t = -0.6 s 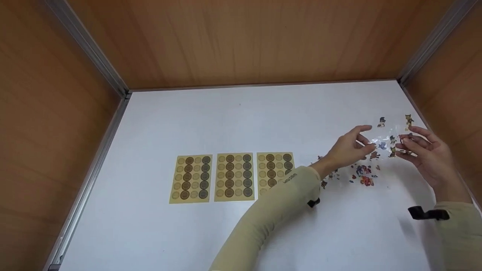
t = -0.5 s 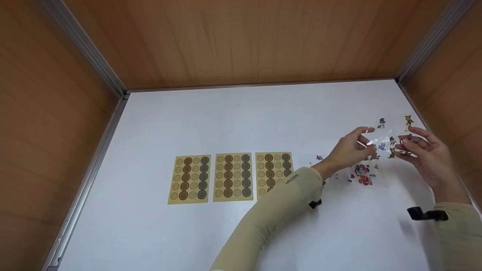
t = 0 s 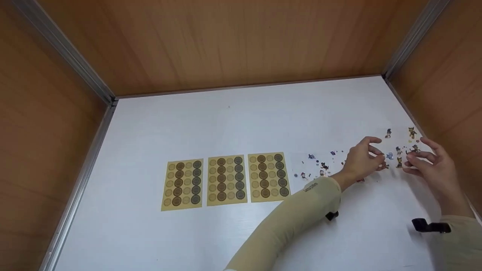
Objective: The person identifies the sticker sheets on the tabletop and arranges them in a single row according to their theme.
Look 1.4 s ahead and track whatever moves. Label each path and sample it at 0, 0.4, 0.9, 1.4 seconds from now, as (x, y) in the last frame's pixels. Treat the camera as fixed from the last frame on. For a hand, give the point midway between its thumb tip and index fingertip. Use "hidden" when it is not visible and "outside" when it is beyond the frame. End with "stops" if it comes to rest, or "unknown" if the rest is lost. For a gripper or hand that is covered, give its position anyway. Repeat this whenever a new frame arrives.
clear cartoon sticker sheet: (399, 148) (399, 157) (396, 164) (395, 165)
left hand: (381, 150) (379, 159) (386, 169) (391, 181)
right hand: (410, 148) (410, 155) (402, 165) (399, 167)

